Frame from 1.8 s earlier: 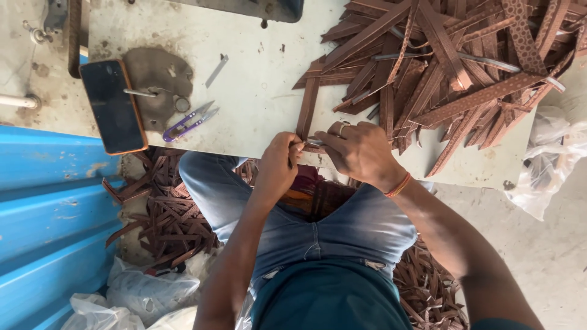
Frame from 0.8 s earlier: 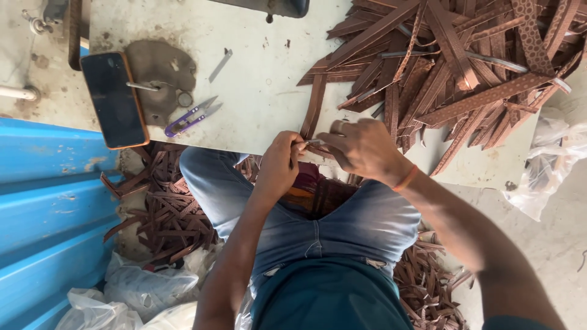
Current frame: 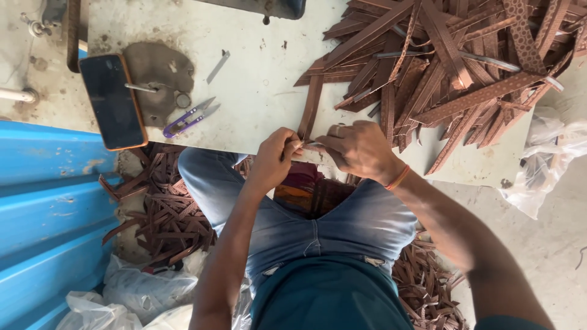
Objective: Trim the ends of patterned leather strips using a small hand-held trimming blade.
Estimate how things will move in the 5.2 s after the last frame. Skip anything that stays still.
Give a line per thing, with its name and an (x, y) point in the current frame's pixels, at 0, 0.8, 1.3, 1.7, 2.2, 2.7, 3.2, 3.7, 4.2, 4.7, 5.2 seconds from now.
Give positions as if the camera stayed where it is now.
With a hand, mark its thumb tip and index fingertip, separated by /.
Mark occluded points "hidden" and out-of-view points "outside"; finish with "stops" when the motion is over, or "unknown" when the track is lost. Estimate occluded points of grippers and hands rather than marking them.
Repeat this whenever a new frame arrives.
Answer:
dark green thread snips: (317, 145) (319, 144) (315, 142) (312, 144) (336, 144) (335, 151) (314, 145) (308, 147) (312, 149) (327, 156) (316, 150)
left hand: (297, 141)/(297, 143) (291, 143)/(293, 141) (292, 144)/(293, 144) (292, 144)/(293, 146) (288, 143)/(290, 145) (285, 144)/(287, 146) (287, 148)/(288, 148) stops
right hand: (323, 146)/(319, 140) (323, 147)/(323, 135) (321, 145)/(317, 137) (322, 145)/(315, 136) (326, 148)/(329, 133) (324, 153)/(328, 138) (319, 151)/(318, 137) (320, 149)/(315, 138) (316, 153)/(315, 145) (318, 166)/(323, 145) (316, 156)/(318, 141)

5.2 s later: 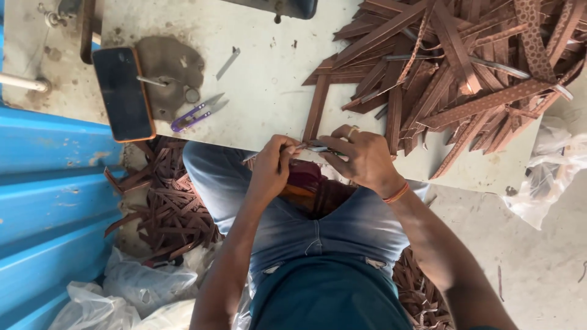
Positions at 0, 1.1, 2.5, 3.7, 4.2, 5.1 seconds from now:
dark green thread snips: (322, 148) (359, 162) (361, 130) (437, 77) (441, 46) (331, 152)
brown V-shaped leather strap: (309, 138) (338, 148) hidden hidden hidden hidden
brown V-shaped leather strap: (454, 51) (454, 51) (454, 51) (437, 43) (416, 33) (305, 153)
left hand: (291, 145)/(293, 146) (212, 166)/(223, 166) (354, 47)/(353, 68) (368, 286)/(375, 293) (276, 188)/(280, 183) (293, 162)/(297, 157)
right hand: (322, 154)/(324, 139) (347, 167)/(337, 164) (349, 126)/(346, 122) (422, 65)/(426, 60) (440, 34)/(444, 31) (317, 155)/(318, 152)

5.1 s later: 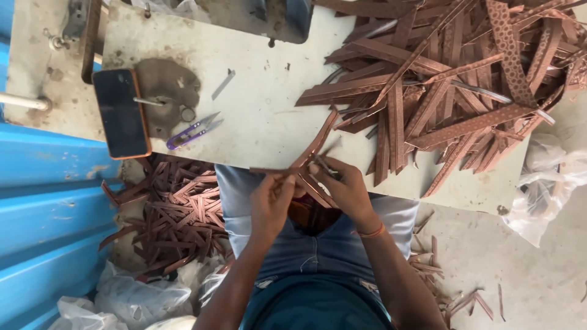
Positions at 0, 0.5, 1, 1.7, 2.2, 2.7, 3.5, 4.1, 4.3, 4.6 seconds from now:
dark green thread snips: (327, 168) (352, 175) (331, 163) (340, 171) (351, 177) (360, 176) (347, 171) (342, 167) stops
brown V-shaped leather strap: (299, 169) (317, 175) (310, 162) (318, 149) (327, 152) (336, 151) (339, 154) stops
left hand: (288, 177)/(292, 173) (302, 184)/(303, 175) (318, 173)/(306, 154) (313, 164)/(315, 155) (327, 162)/(318, 161) (333, 164)/(328, 163) (334, 169)/(327, 165) (332, 173)/(329, 165) stops
right hand: (313, 170)/(314, 168) (327, 176)/(322, 169) (321, 165)/(324, 153) (351, 175)/(346, 165) (356, 175)/(353, 169) (356, 174)/(361, 171) (354, 173)/(352, 166) (350, 168)/(345, 162) (349, 170)/(344, 163) (347, 173)/(346, 166)

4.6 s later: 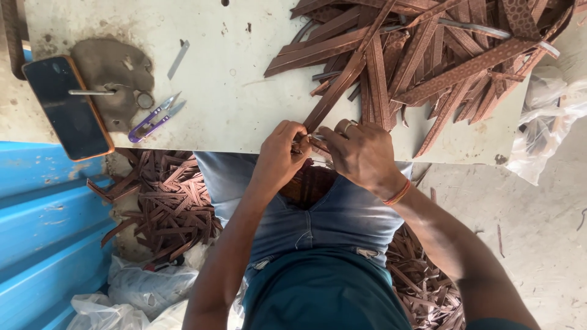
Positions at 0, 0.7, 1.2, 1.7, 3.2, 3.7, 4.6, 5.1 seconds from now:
dark green thread snips: (319, 137) (318, 136) (318, 137) (331, 136) (323, 140) (315, 137) (319, 142) (314, 142)
left hand: (310, 144)/(305, 135) (309, 145)/(304, 135) (311, 146)/(305, 137) (311, 140)/(304, 136) (302, 140)/(297, 138) (304, 142)/(299, 138) (298, 141)/(289, 139) (294, 140)/(291, 137)

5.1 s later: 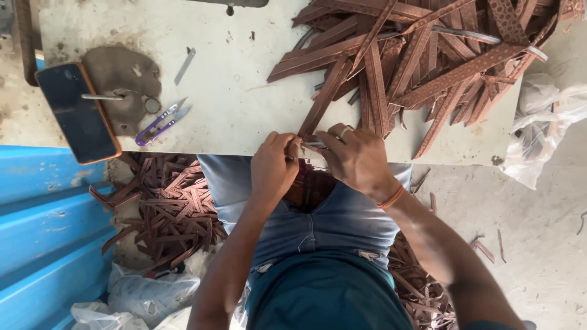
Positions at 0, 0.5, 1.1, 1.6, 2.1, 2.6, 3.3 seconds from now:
dark green thread snips: (316, 144) (329, 147) (323, 146) (294, 147) (303, 152) (239, 209) (380, 87)
brown V-shaped leather strap: (305, 134) (302, 135) (290, 139) (287, 139) (290, 139) (219, 172) hidden
brown V-shaped leather strap: (371, 39) (371, 39) (371, 39) (371, 39) (371, 39) (371, 39) (364, 52)
left hand: (298, 142)/(294, 139) (296, 143)/(293, 140) (276, 145)/(276, 142) (274, 145)/(275, 143) (270, 144)/(273, 142) (280, 168)/(277, 165) (255, 168)/(223, 150)
right hand: (318, 144)/(319, 136) (312, 147)/(321, 132) (316, 146)/(318, 132) (295, 152)/(299, 139) (301, 157)/(307, 141) (259, 207)/(242, 178) (372, 84)/(381, 77)

